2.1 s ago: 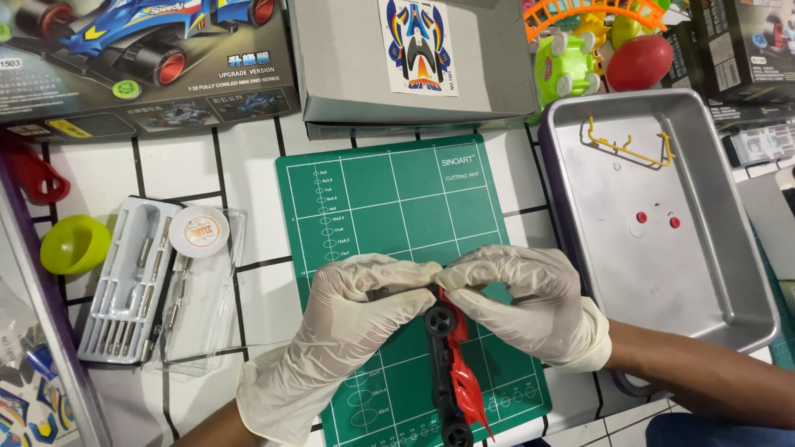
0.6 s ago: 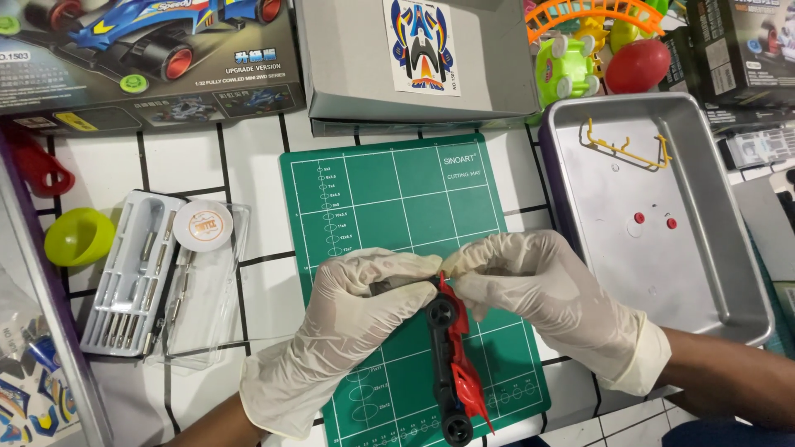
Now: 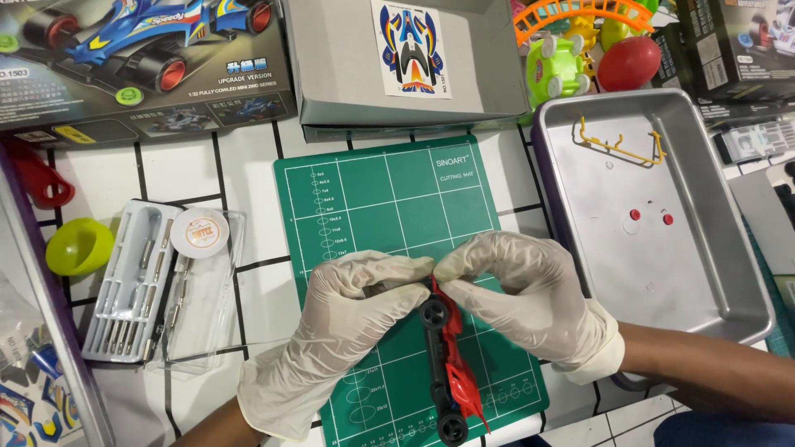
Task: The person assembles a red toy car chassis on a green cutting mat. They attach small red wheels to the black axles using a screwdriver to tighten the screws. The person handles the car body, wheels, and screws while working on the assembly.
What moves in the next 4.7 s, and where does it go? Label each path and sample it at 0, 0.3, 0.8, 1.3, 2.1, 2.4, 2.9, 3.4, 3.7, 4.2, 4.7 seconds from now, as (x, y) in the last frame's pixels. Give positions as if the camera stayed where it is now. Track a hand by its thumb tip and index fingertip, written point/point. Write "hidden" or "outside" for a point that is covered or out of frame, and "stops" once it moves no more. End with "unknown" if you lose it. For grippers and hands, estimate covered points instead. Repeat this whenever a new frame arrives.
right hand: (447, 286)/(446, 275) (447, 284)/(447, 267) (450, 283)/(471, 265) (446, 289)/(465, 292) (444, 288)/(468, 296) (448, 291)/(471, 296) (448, 290)/(476, 296) (450, 285)/(475, 284) (444, 280)/(475, 271) (453, 286)/(472, 277) (457, 291)/(476, 293)

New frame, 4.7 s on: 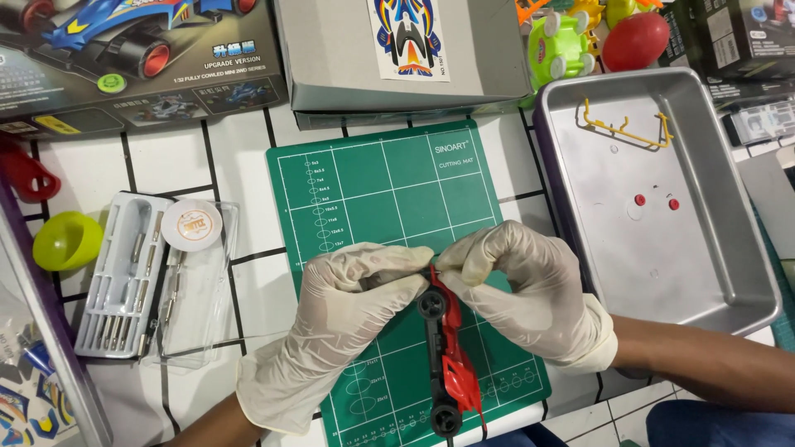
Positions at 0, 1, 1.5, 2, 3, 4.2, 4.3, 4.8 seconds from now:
blue-handled screwdriver: hidden (486, 251) (521, 277) (515, 278) (501, 284) (514, 274) (507, 273) (502, 286)
left hand: (428, 286)/(424, 259) (425, 282)/(430, 253) (439, 285)/(442, 259) (436, 291)/(434, 260) stops
right hand: (457, 282)/(477, 284) (478, 270)/(469, 227) (510, 288)/(512, 255) (506, 293)/(500, 261) (495, 290)/(492, 257) (503, 284)/(478, 275) (504, 274)/(504, 290) (492, 289)/(485, 257)

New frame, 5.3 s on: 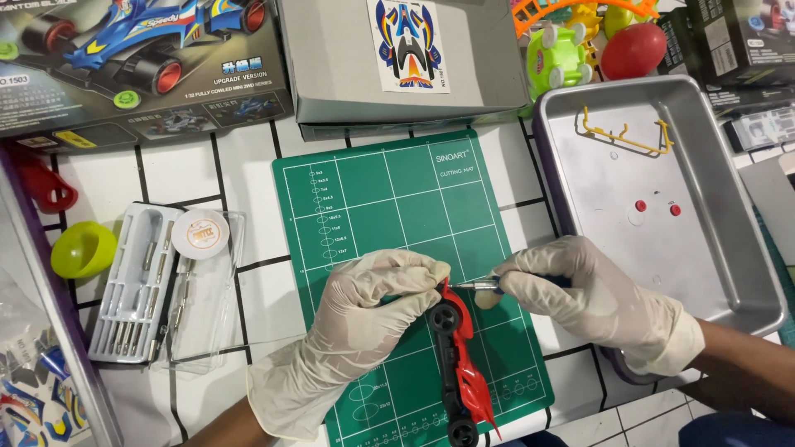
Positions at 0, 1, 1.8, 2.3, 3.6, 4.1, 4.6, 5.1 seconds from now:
red toy car with black chassis: (460, 364) (464, 364) (465, 361) (464, 361) (454, 352) (405, 338) (407, 339) (409, 347)
blue-handled screwdriver: (514, 283) (511, 281) (508, 285) (514, 277) (537, 303) (514, 329) stops
small red roller wheel: (676, 210) (676, 210) (676, 210) (676, 210) (676, 210) (676, 210) (646, 263) (601, 344)
left hand: (440, 297)/(444, 273) (441, 297)/(444, 277) (439, 298)/(442, 278) (439, 295)/(441, 272) (427, 287)/(426, 264) (397, 249)/(404, 260) (395, 236)/(405, 244) (438, 308)/(428, 248)
right hand: (508, 283)/(488, 288) (524, 280)/(505, 303) (503, 295)/(480, 268) (500, 297)/(489, 274) (525, 313)/(505, 298) (583, 324)/(615, 275) (685, 215)/(671, 189) (607, 351)/(605, 330)

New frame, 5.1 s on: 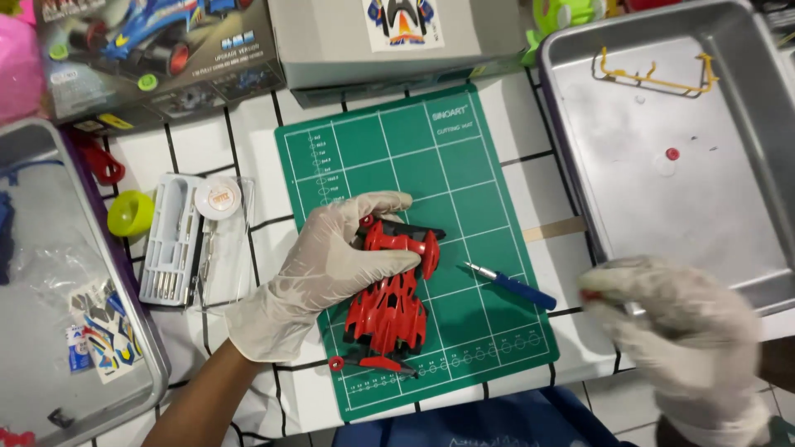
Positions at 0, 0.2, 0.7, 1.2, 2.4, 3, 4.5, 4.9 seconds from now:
red toy car with black chassis: (390, 296) (387, 285) (383, 270) (384, 267) (384, 267) (390, 273) (382, 288) (364, 287)
small red roller wheel: (589, 296) (478, 329) (450, 335) (425, 340) hidden (435, 336) (454, 307) (444, 304)
left hand: (417, 258)/(412, 203) (410, 245)/(403, 195) (394, 222)/(380, 183) (393, 220)/(379, 185) (395, 218)/(379, 186) (394, 220)/(385, 184) (361, 232)/(305, 227) (351, 313)/(340, 202)
right hand: (594, 302)/(590, 280) (477, 338)/(474, 314) (427, 351)/(421, 332) (432, 348)/(424, 324) (422, 347)/(416, 326) (701, 219)/(713, 196) (602, 351)/(613, 336) (494, 330)/(495, 312)

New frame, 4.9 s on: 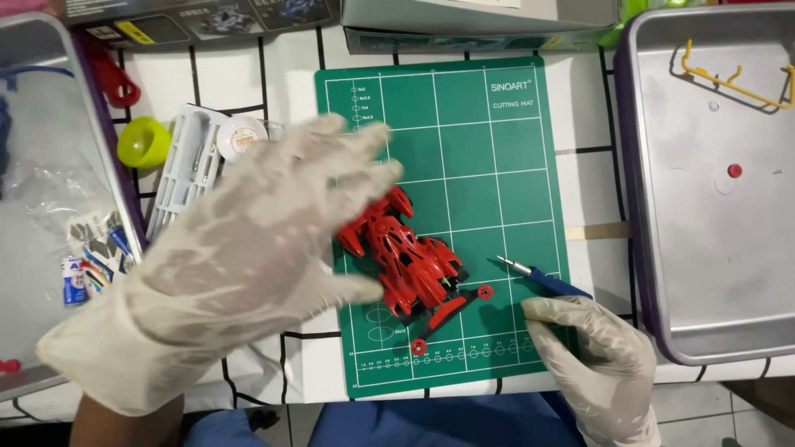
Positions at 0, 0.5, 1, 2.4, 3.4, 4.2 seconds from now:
red toy car with black chassis: (405, 261) (436, 246) (443, 289) (437, 282) (433, 291) (437, 298)
small red roller wheel: (484, 292) (486, 201) (451, 200) (451, 209) hidden hidden
left hand: (385, 287)/(392, 164) (460, 316)/(410, 185) (441, 226)/(417, 243) (446, 209)/(450, 197) (425, 203)/(439, 200) (435, 201)/(439, 198)
right hand: (526, 325)/(533, 307) (565, 308)/(615, 289) (549, 229)/(545, 204) (450, 197)/(437, 187) (483, 227)/(448, 196) (482, 222)/(445, 191)

